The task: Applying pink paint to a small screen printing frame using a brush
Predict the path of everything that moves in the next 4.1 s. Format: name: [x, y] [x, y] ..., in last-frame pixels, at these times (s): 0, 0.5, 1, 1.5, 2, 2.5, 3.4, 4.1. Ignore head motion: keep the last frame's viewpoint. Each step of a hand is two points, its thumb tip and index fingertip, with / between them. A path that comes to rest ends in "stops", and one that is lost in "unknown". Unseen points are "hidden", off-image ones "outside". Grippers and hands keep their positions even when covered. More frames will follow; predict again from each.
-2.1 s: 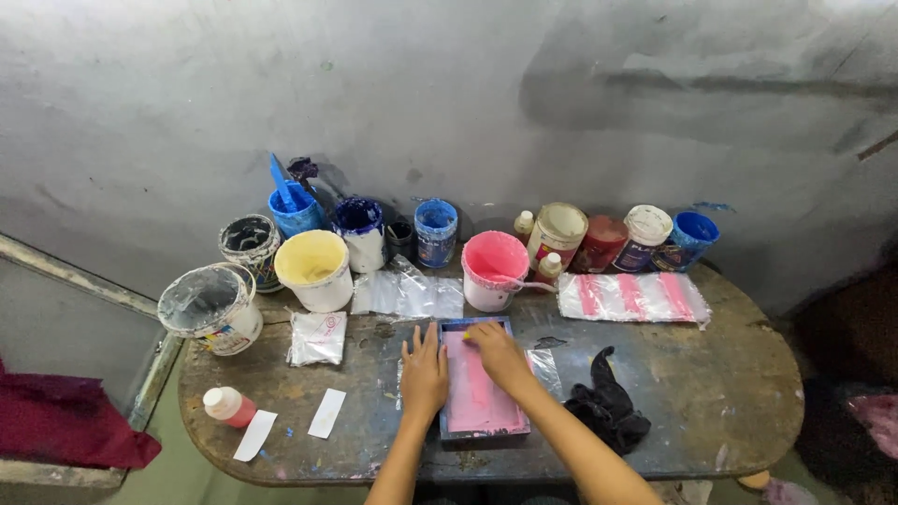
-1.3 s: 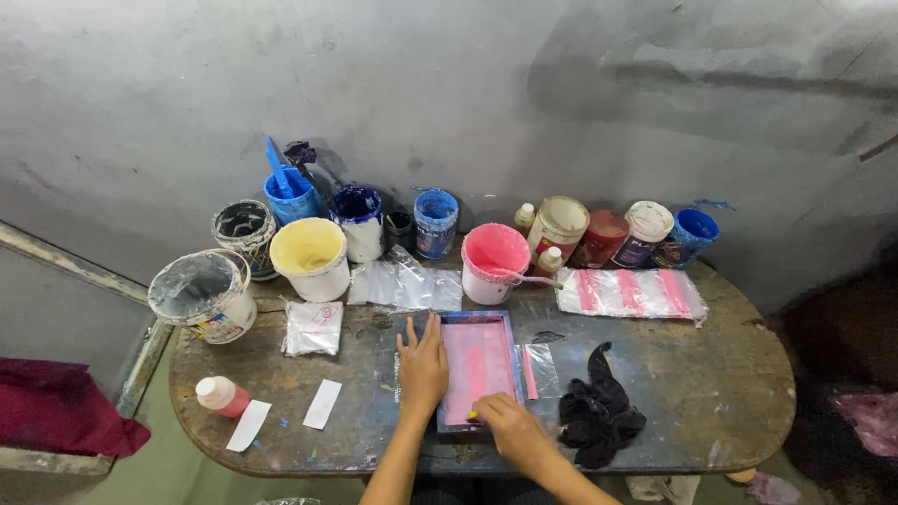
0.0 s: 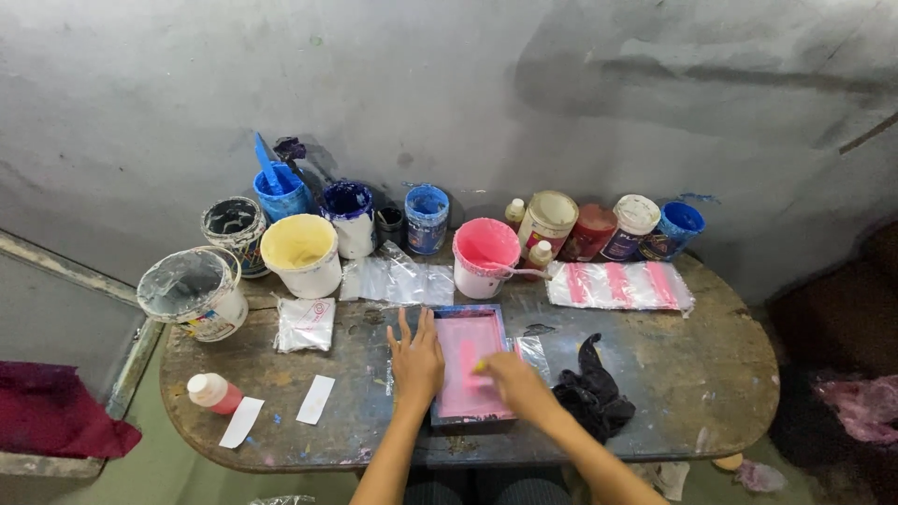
small yellow paint applicator: [478, 368] [482, 363] [467, 333] [461, 362] [465, 349] [450, 356] [445, 357] [468, 324]
right hand: [479, 383]/[476, 377] [488, 370]/[480, 366] [472, 335]/[467, 336] [475, 364]/[459, 363] [475, 356]/[462, 354] [463, 362]/[450, 356] [464, 359]/[447, 361] [471, 326]/[464, 326]

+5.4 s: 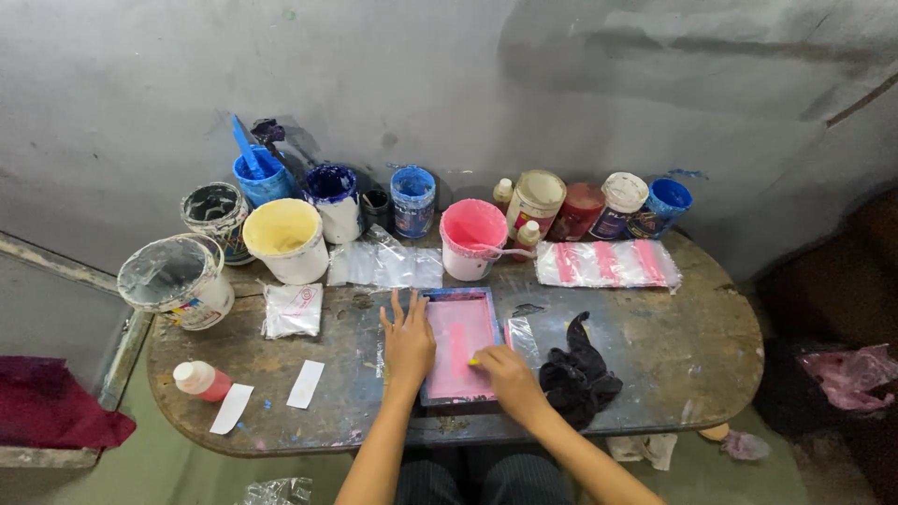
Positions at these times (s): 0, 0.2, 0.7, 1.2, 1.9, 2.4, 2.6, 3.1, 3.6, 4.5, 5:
small yellow paint applicator: [474, 362] [472, 382] [462, 375] [471, 346] [455, 315] [460, 381] [459, 332] [454, 352] [462, 313] [471, 301] [475, 361]
left hand: [423, 322]/[426, 299] [423, 321]/[426, 298] [423, 321]/[425, 298] [432, 312]/[423, 292] [486, 404]/[417, 338] stops
right hand: [479, 369]/[475, 365] [472, 387]/[474, 388] [465, 379]/[461, 382] [467, 350]/[465, 344] [456, 319]/[454, 314] [461, 398]/[460, 383] [466, 335]/[458, 336] [465, 358]/[453, 353] [465, 319]/[456, 318] [473, 308]/[465, 305] [488, 366]/[475, 363]

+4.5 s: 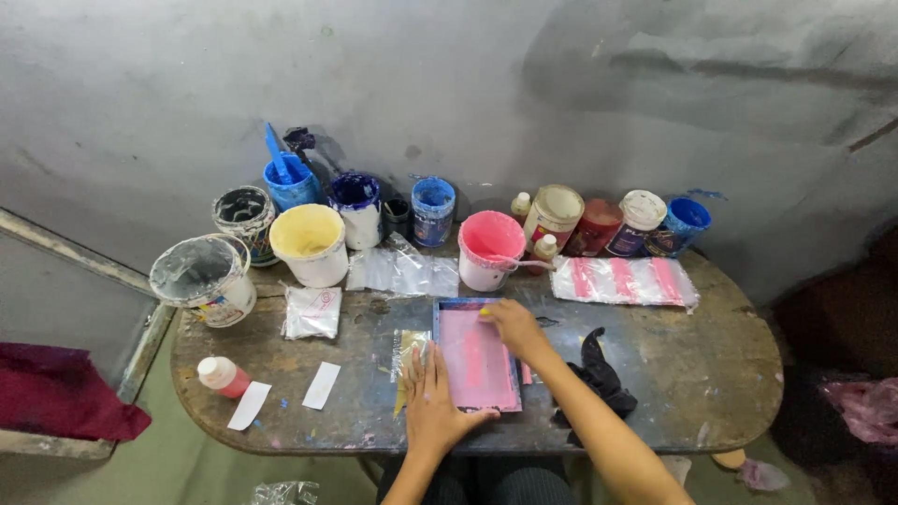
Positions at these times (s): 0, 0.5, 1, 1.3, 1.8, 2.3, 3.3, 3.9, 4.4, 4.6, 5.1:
small yellow paint applicator: [485, 311] [488, 370] [484, 388] [470, 362] [474, 331] [479, 380] [463, 353] [461, 363] [475, 314] [475, 325] [485, 374]
right hand: [487, 318]/[480, 315] [501, 376]/[489, 372] [485, 394]/[482, 389] [469, 366]/[476, 377] [480, 332]/[479, 335] [497, 392]/[477, 374] [476, 364]/[460, 365] [471, 375]/[461, 363] [480, 320]/[471, 312] [487, 332]/[471, 323] [516, 388]/[484, 373]

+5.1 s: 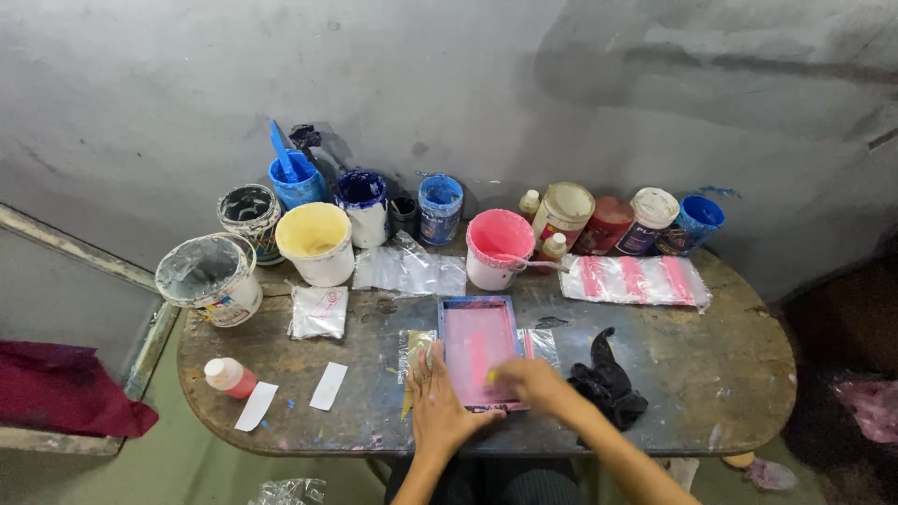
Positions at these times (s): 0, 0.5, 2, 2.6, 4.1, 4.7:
small yellow paint applicator: [492, 376] [490, 341] [459, 318] [464, 368] [495, 356] [496, 396]
right hand: [524, 390]/[492, 375] [502, 347]/[488, 343] [469, 326]/[453, 313] [472, 380]/[461, 369] [503, 362]/[492, 356] [499, 400]/[499, 405]

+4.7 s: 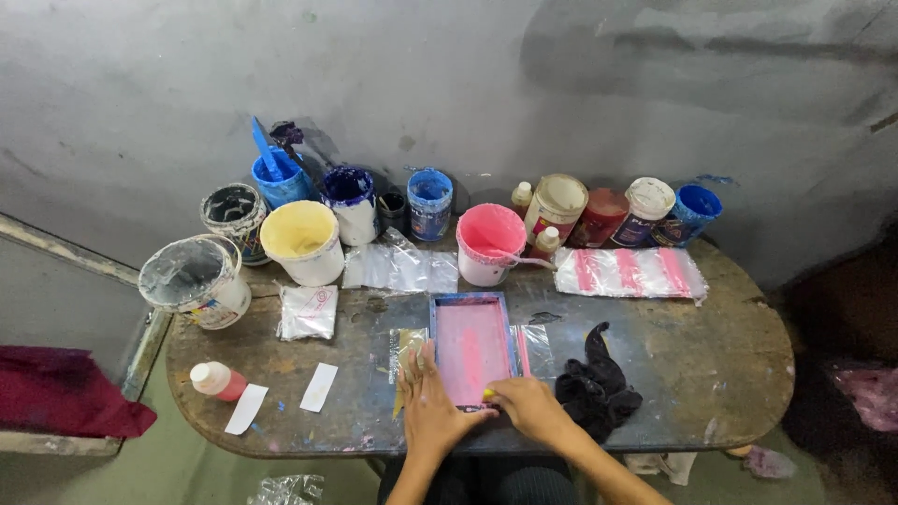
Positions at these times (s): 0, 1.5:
small yellow paint applicator: [488, 394] [470, 396]
right hand: [492, 398]/[491, 403] [477, 405]/[468, 393]

